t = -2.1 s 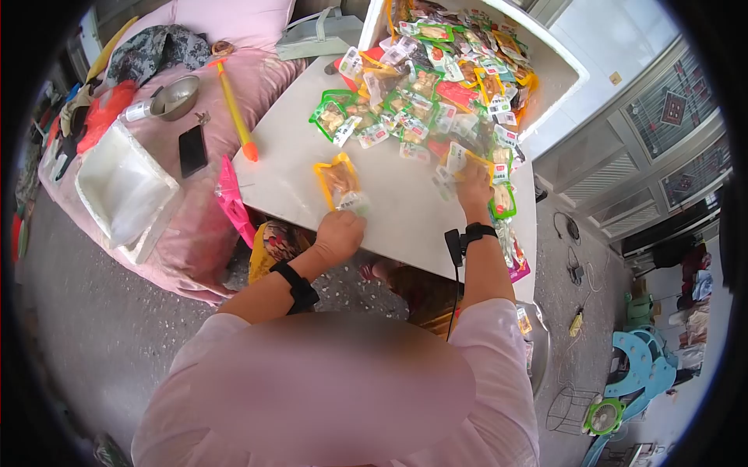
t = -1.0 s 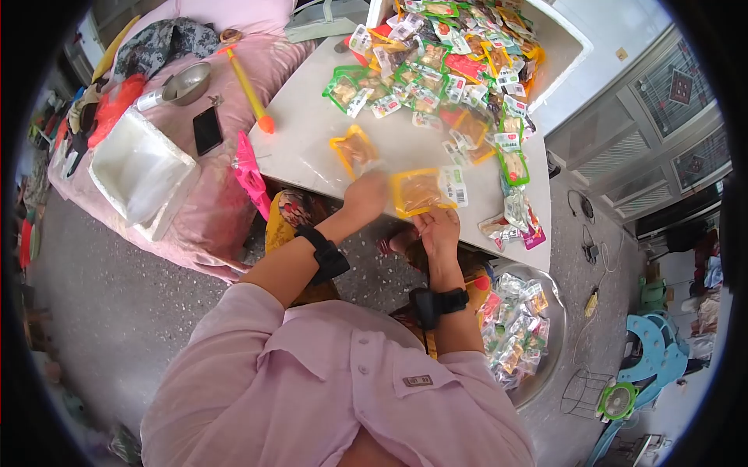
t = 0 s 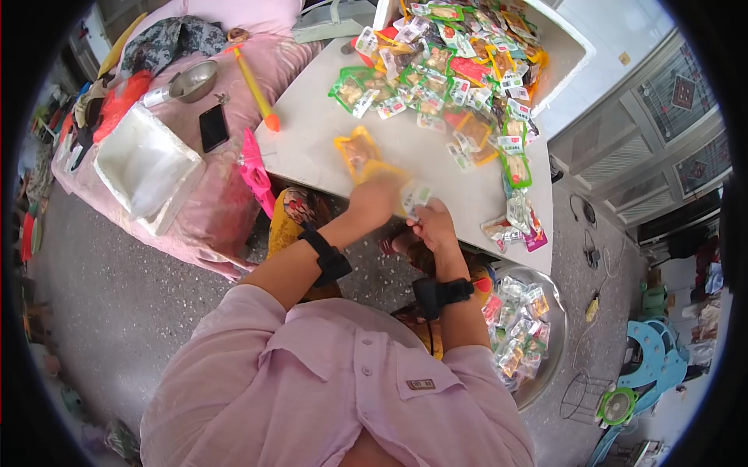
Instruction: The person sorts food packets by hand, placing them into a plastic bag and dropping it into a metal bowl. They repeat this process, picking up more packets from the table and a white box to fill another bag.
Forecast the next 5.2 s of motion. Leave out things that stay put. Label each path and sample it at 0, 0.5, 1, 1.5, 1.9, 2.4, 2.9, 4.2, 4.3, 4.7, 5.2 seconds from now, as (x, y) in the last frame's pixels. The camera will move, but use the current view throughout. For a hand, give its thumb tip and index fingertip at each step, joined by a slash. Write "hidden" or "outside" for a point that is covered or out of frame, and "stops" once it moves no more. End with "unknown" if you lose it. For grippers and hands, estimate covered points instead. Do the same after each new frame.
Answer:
yellow snack packet: (392, 187) (353, 171) (348, 163) stops
yellow snack packet: (470, 128) (470, 128) (470, 128) (473, 127) (464, 146) (454, 172) (419, 154) (451, 179) (447, 190) (445, 193) (427, 206)
left hand: (395, 193)/(398, 183) (389, 194)/(385, 192) (381, 192)/(377, 190) (381, 196)/(378, 194) (381, 196)/(379, 194) (381, 195)/(378, 194) (382, 195)/(379, 193) (382, 189)/(378, 187) (385, 187)/(381, 185) (387, 187)/(382, 186) (383, 197)/(381, 195)
right hand: (417, 205)/(414, 202) (389, 195)/(386, 197) (403, 189)/(402, 189) (463, 144)/(473, 131) (473, 169)/(470, 158) (488, 188)/(477, 188) (451, 167)/(437, 177) (476, 192)/(472, 184) (472, 204)/(468, 196) (465, 211)/(464, 201) (451, 223)/(454, 213)

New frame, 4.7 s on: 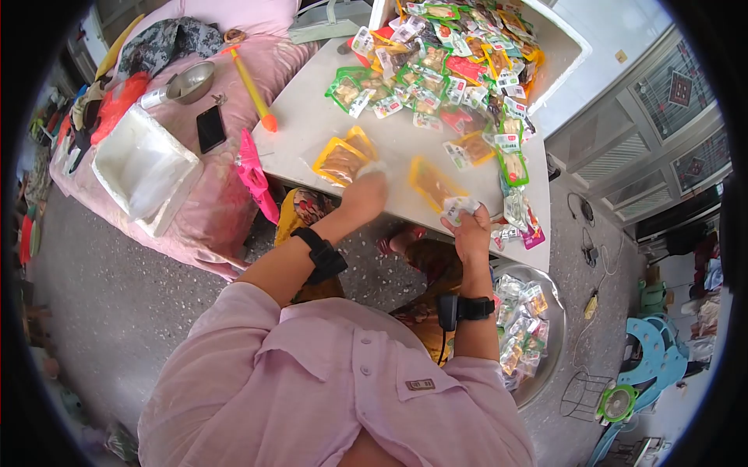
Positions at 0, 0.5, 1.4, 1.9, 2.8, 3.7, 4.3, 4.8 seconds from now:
yellow snack packet: (345, 163) (344, 162) (344, 163) (343, 162) (336, 157) (326, 159) stops
yellow snack packet: (442, 191) (424, 205) (423, 211) (410, 201) (397, 191) (360, 158) stops
left hand: (384, 186)/(379, 185) (380, 196)/(378, 194) (383, 191)/(380, 190) (384, 186)/(380, 184) (388, 194)/(395, 180) (377, 192)/(379, 185) (358, 220)/(361, 205) (345, 206)/(349, 199)
right hand: (462, 210)/(461, 200) (448, 221)/(451, 212) (445, 228)/(454, 215) (433, 213)/(439, 203) (417, 210)/(426, 199) (370, 186)/(364, 178) (384, 197)/(378, 188) (397, 194)/(395, 185)

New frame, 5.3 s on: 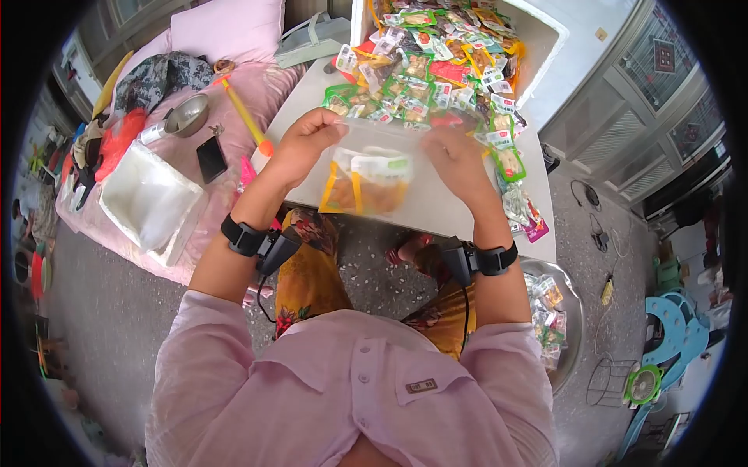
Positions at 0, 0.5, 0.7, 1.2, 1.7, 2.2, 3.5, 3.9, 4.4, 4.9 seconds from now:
clear zip bag with yellow snack packets: (372, 169) (409, 185) (422, 215) (438, 284) (526, 318) (538, 321) hidden hidden hidden hidden
clear zip bag: hidden hidden hidden hidden hidden hidden hidden (148, 200) (181, 158) (339, 175)
left hand: (340, 130)/(344, 128) (371, 163)/(375, 158) (384, 185)/(390, 180) (414, 266)/(417, 265) (360, 260)/(359, 262) (357, 258)/(357, 260) (163, 204)/(157, 195) (159, 211)/(158, 210) (183, 179)/(185, 179) (354, 209)/(351, 209)
right hand: (430, 146)/(428, 141) (457, 185)/(458, 181) (468, 221)/(473, 203) (463, 300)/(465, 295) (547, 325)/(548, 324) (564, 327)/(563, 326) (469, 274)/(474, 269) (469, 275)/(473, 269) (465, 271)/(466, 265) (370, 205)/(367, 203)

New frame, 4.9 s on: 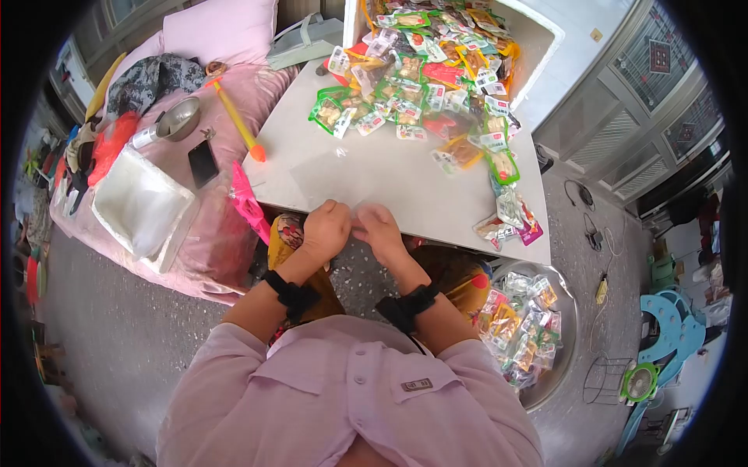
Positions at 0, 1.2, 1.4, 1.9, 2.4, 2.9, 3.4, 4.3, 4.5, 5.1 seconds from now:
yellow snack packet: (458, 154) (458, 154) (458, 154) (458, 151) (457, 150) (417, 203) (411, 205) (339, 176) stops
left hand: (347, 215)/(344, 215) (342, 196)/(342, 188) (349, 198)/(350, 187) (355, 195)/(354, 190) (354, 196)/(355, 188) (373, 196)/(370, 194) (373, 197)/(370, 196) (368, 195)/(365, 192) (365, 199)/(364, 196) (367, 201)/(367, 197)
right hand: (362, 211)/(360, 209) (371, 197)/(369, 201) (359, 194)/(361, 194) (435, 162)/(454, 146) (453, 169)/(454, 163) (444, 206)/(435, 195) (440, 205)/(434, 196) (374, 191)/(369, 191) (404, 178)/(403, 177) (488, 160)/(495, 153)

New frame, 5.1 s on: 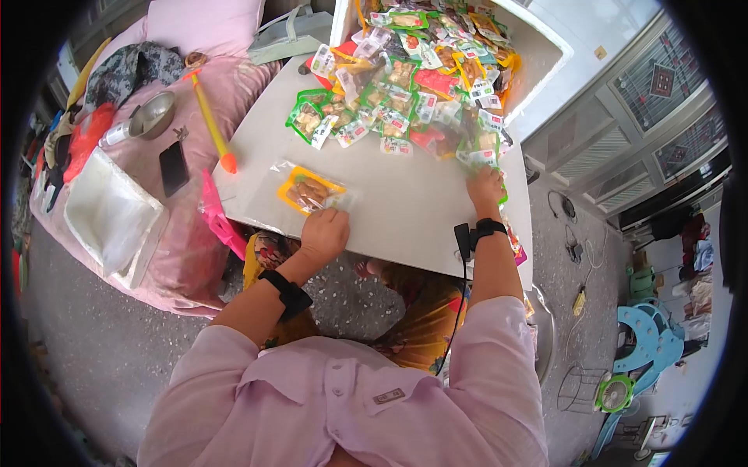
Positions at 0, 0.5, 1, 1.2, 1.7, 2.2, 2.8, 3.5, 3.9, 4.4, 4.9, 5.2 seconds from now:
clear zip bag: (304, 194) (305, 194) (304, 193) (304, 193) (304, 194) (304, 195) (303, 195) (307, 200) (304, 206) (302, 207) (315, 217) (315, 217)
yellow snack packet: hidden hidden hidden hidden (423, 162) (396, 212) (386, 215) (384, 216) (335, 220) (300, 212) (314, 226) (314, 226)
green snack packet: (491, 175) (488, 194) (464, 192) stops
left hand: (344, 225)/(344, 221) (344, 225)/(341, 224) (343, 226)/(344, 219) (342, 226)/(345, 218) (344, 225)/(340, 225) (343, 224)/(342, 219) (342, 220)/(341, 217) (349, 212)/(347, 210) (352, 222)/(348, 219) (348, 218)/(344, 217) (316, 146)/(319, 128) (333, 124)/(335, 102)
right hand: (476, 180)/(485, 172) (467, 184)/(468, 183) (441, 153)/(444, 144) (438, 152)/(439, 147) (433, 173)/(433, 168) (417, 216)/(424, 206) (408, 215)/(409, 207) (402, 226)/(401, 218) (369, 230)/(367, 231) (367, 227)/(365, 224) (387, 231)/(388, 224) (387, 230)/(388, 226)

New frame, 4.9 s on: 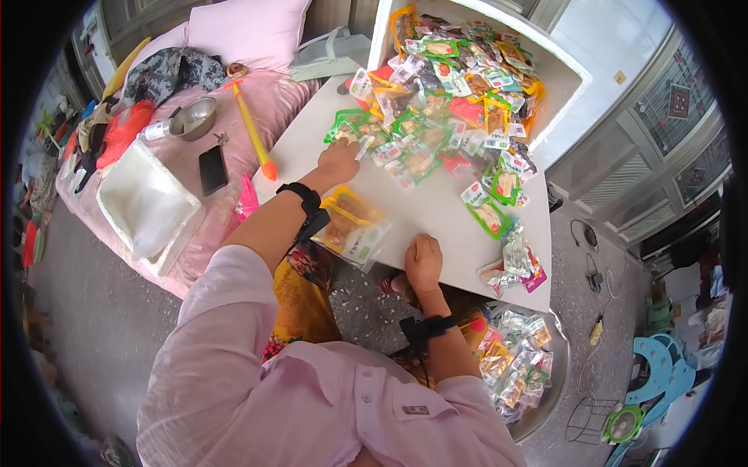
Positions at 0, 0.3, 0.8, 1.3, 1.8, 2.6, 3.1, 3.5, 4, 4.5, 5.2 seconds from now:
clear zip bag: (348, 228) (348, 228) (348, 228) (348, 228) (348, 228) (338, 222) (338, 225) (340, 225) (339, 226) (344, 227) (390, 264)
yellow snack packet: (346, 236) (346, 236) (346, 236) (346, 236) (346, 236) (324, 222) (324, 226) hidden hidden hidden hidden
yellow snack packet: (380, 103) (380, 103) (386, 102) (376, 126) (405, 220) (412, 263) (402, 264) (374, 245) (351, 230) (350, 228) (410, 288)
left hand: (353, 163)/(357, 146) (369, 144)/(372, 123) (378, 112)/(373, 104) (362, 120)/(362, 114) (362, 210)/(362, 200) (365, 252)/(361, 245) (361, 247)/(358, 246) (367, 256)/(366, 252) (368, 267)/(367, 258) (347, 279)/(352, 270) (353, 223)/(361, 224)
right hand: (415, 246)/(416, 240) (415, 245)/(416, 241) (413, 246)/(416, 241) (414, 247)/(417, 242) (433, 234)/(428, 221) (434, 270)/(430, 259) (425, 270)/(421, 262) (389, 246)/(388, 234) (373, 249)/(371, 250) (401, 248)/(395, 235) (455, 252)/(452, 248)

